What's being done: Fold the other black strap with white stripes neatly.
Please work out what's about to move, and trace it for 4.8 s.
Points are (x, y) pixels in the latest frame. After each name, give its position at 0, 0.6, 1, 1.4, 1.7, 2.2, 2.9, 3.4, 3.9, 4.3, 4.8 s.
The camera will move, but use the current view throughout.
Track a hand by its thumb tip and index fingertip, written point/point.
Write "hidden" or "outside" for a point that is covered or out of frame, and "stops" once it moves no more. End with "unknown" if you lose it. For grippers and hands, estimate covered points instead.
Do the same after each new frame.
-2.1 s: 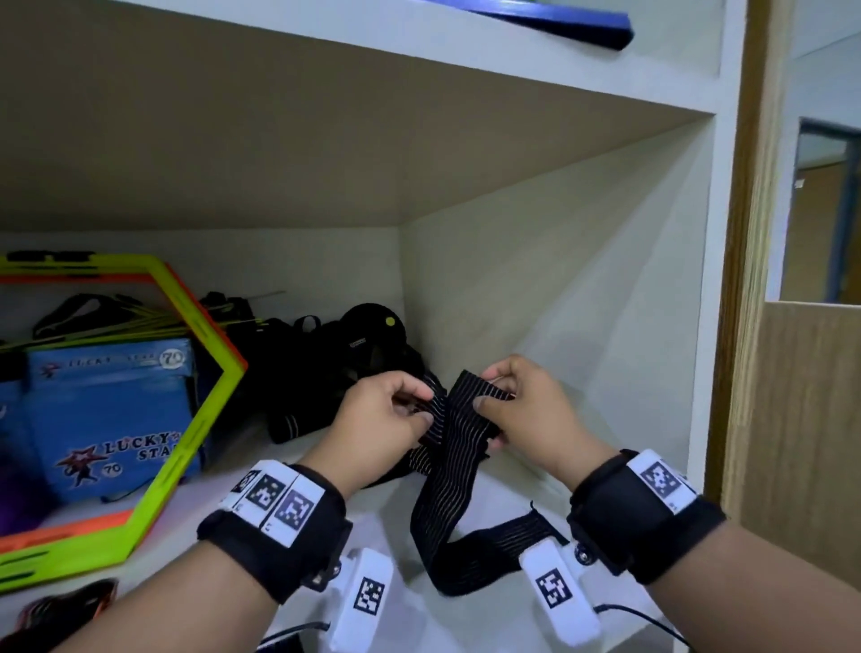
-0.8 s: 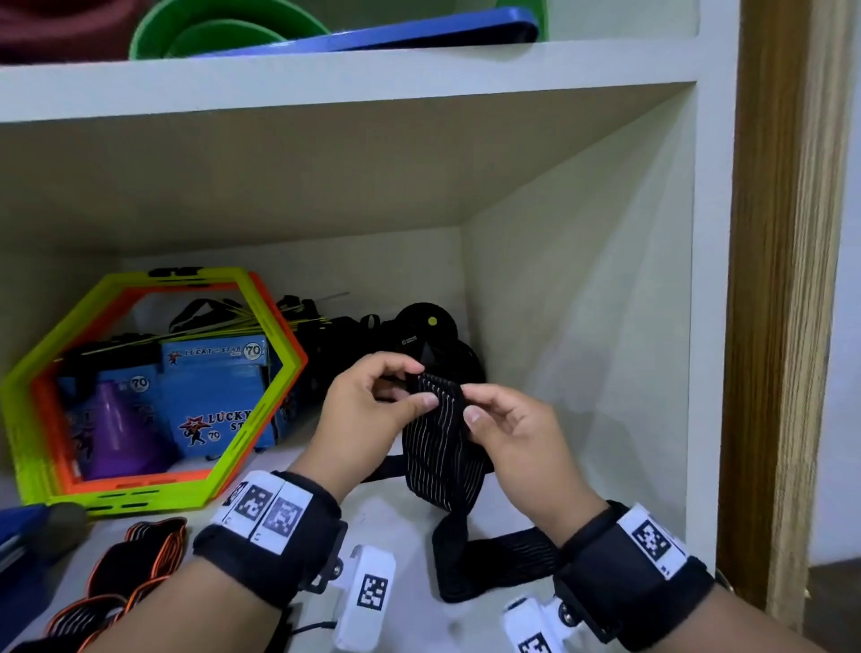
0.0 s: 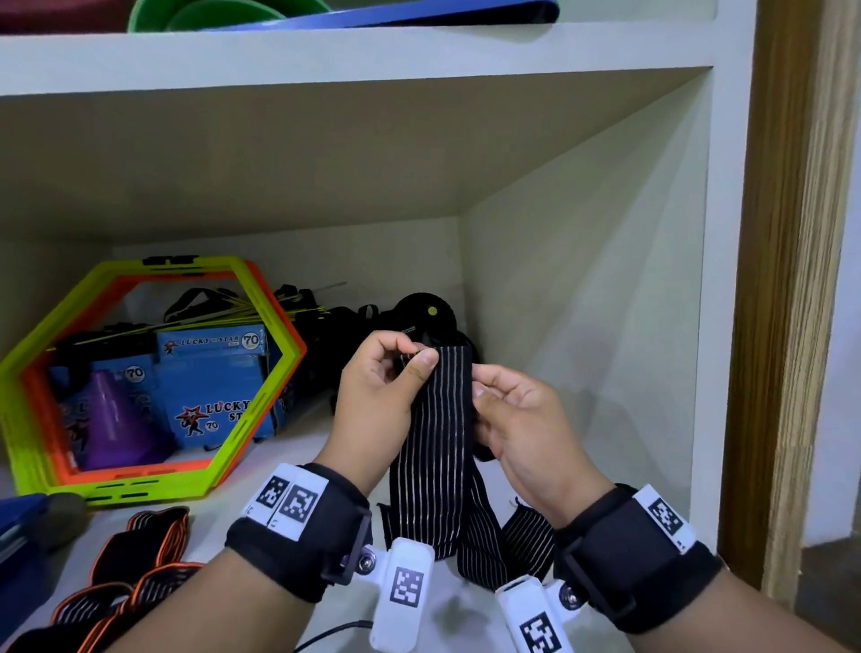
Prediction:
black strap with white stripes: (436, 464) (437, 433) (438, 384) (428, 403) (418, 419) (428, 457) (460, 560) (454, 559) (453, 565) (453, 550) (456, 567)
left hand: (429, 356)/(420, 355) (411, 330)/(403, 300) (400, 284)/(391, 221) (377, 293)/(375, 274) (359, 287)/(355, 269) (406, 441)/(407, 434) outside (414, 471)/(415, 473) (415, 438)/(405, 453) (419, 436)/(415, 445) (410, 458)/(410, 466)
right hand: (474, 387)/(449, 371) (446, 325)/(443, 285) (444, 274)/(432, 194) (434, 285)/(442, 243) (423, 282)/(426, 266) (460, 443)/(460, 434) outside (477, 471)/(467, 472) (462, 450)/(457, 447) (455, 440)/(446, 446) (460, 465)/(457, 475)

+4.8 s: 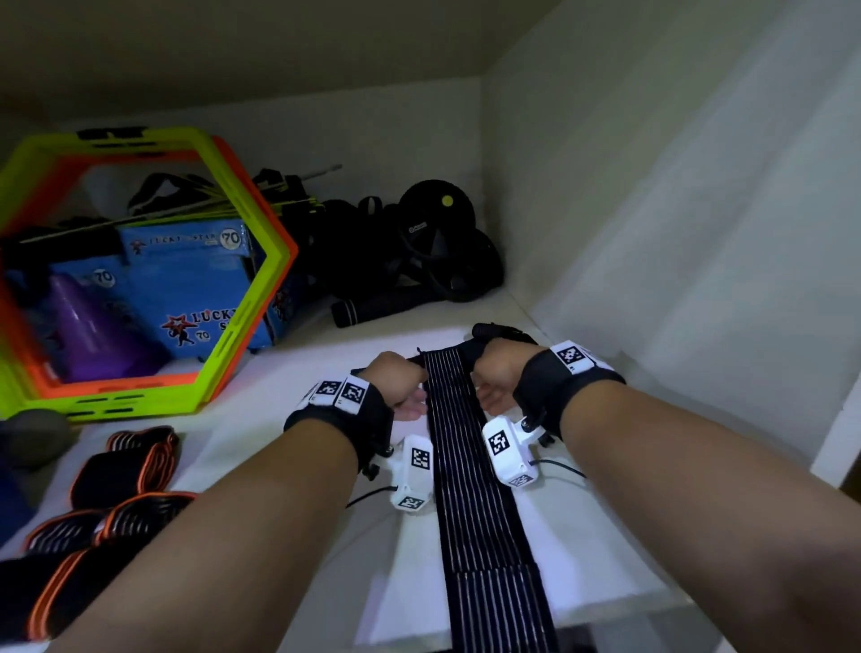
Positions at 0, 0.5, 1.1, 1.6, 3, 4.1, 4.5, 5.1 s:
left hand: (422, 375)/(421, 384) (425, 415)/(432, 428) outside/(485, 591) (466, 565)/(458, 589) (456, 571)/(450, 540) (444, 552)/(426, 603) (450, 560)/(450, 515) (456, 560)/(460, 567)
right hand: (479, 384)/(476, 395) (496, 413)/(494, 423) (543, 652)/(513, 572) (535, 570)/(571, 617) (522, 547)/(541, 557) (521, 549)/(543, 589) (518, 546)/(494, 501) (525, 553)/(539, 564)

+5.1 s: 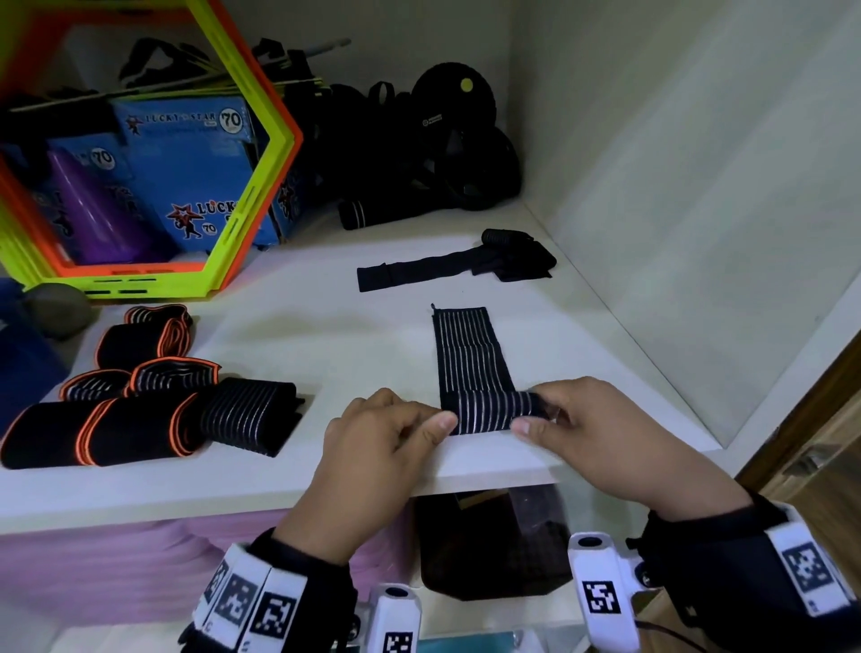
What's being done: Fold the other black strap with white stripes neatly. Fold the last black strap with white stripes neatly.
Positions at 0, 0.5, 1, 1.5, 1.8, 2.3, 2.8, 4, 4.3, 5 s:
black strap with white stripes: (476, 377) (469, 394) (475, 396) (472, 391) (470, 394) (477, 446) (455, 445) (222, 349) stops
black strap with white stripes: (471, 260) (471, 260) (471, 260) (471, 260) (471, 260) (471, 260) (471, 260) (471, 260) (471, 260) (452, 258)
left hand: (448, 418)/(452, 429) (442, 414)/(434, 393) (454, 427)/(451, 424) (444, 400)/(443, 359) (467, 427)/(463, 434) (460, 486)/(465, 427) (466, 489)/(429, 436) (59, 450)/(77, 426) (54, 406)/(69, 417) (385, 249)/(378, 242)
right hand: (513, 422)/(525, 432) (507, 402)/(519, 397) (507, 420)/(522, 426) (491, 392)/(514, 399) (480, 399)/(488, 367) (477, 477)/(472, 399) (478, 469)/(467, 412) (227, 342)/(233, 335) (222, 328)/(250, 323) (494, 248)/(499, 213)

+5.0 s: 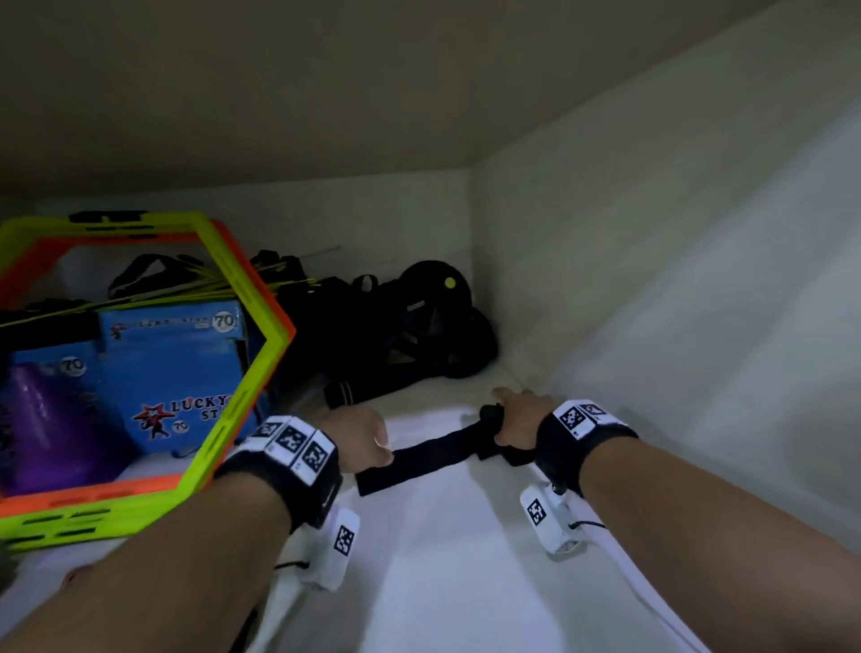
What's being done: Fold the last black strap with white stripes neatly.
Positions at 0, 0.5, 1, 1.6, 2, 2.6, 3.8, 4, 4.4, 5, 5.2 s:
black strap with white stripes: (457, 446) (460, 454) (465, 430) (424, 466) (397, 502) (467, 573) outside outside outside outside outside
left hand: (394, 454)/(383, 441) (392, 485)/(372, 465) (387, 400)/(382, 389) (344, 295)/(354, 295) (318, 331)/(331, 331) (437, 387)/(453, 387) outside outside outside outside outside
right hand: (504, 437)/(499, 396) (519, 429)/(526, 432) (530, 349)/(531, 340) (509, 466)/(526, 471) (521, 481)/(549, 486) (571, 534)/(565, 506) outside outside outside outside outside

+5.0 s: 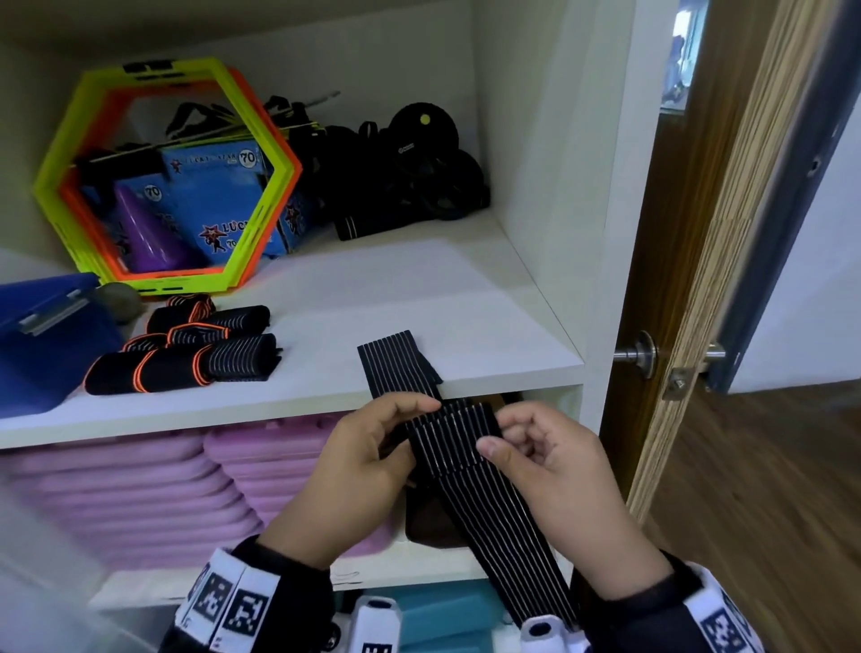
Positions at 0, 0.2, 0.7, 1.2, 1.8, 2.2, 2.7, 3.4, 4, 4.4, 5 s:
black strap with white stripes: (464, 464) (461, 467) (455, 462) (451, 454) (433, 440) (415, 295) (378, 192) (355, 104) (415, 274) (421, 317) (427, 328)
left hand: (413, 446)/(437, 412) (391, 447)/(429, 407) (397, 422)/(422, 397) (400, 435)/(425, 397) (386, 378)/(401, 355) (328, 226)/(314, 178) (295, 85)/(264, 31) (326, 59)/(321, 41) (382, 303)/(385, 299) (397, 358)/(390, 343) (378, 214)/(377, 229)
right hand: (483, 446)/(486, 435) (473, 430)/(478, 416) (452, 425)/(443, 398) (458, 430)/(449, 396) (445, 381)/(436, 394) (421, 198)/(419, 135) (378, 64)/(342, 48) (370, 61)/(359, 46) (421, 305)/(428, 297) (454, 355)/(435, 338) (432, 238)/(439, 250)

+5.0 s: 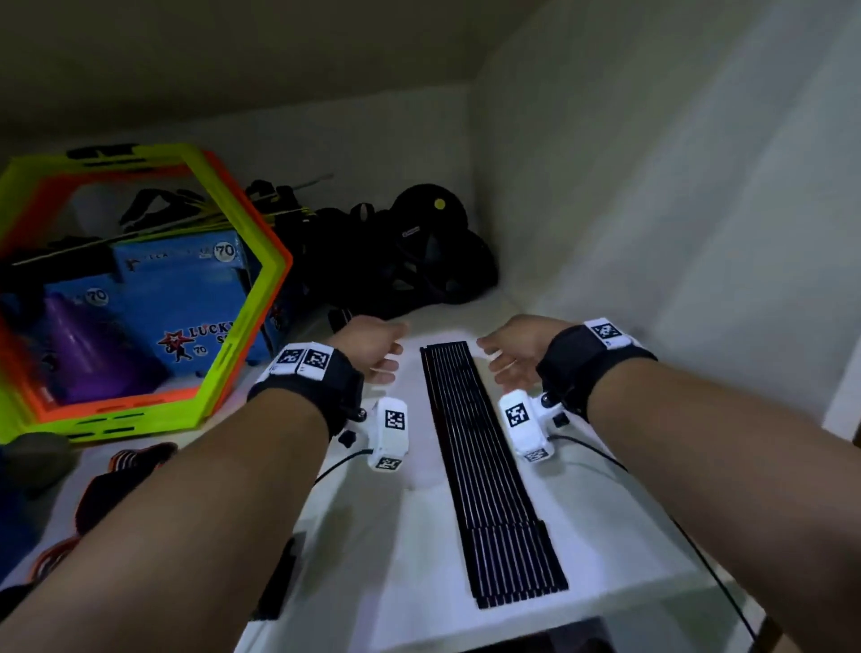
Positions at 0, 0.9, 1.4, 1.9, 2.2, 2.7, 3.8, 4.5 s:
left hand: (408, 323)/(402, 338) (415, 341)/(411, 360) (439, 381)/(427, 396) (497, 508)/(470, 512) (518, 634)/(491, 545) (476, 553)/(472, 543) (471, 521)/(443, 590) (439, 580)/(464, 530)
right hand: (475, 347)/(485, 361) (473, 358)/(475, 367) (476, 405)/(489, 419) (527, 544)/(530, 506) (554, 619)/(517, 518) (535, 538)/(581, 572) (534, 516)/(573, 559) (538, 576)/(532, 539)

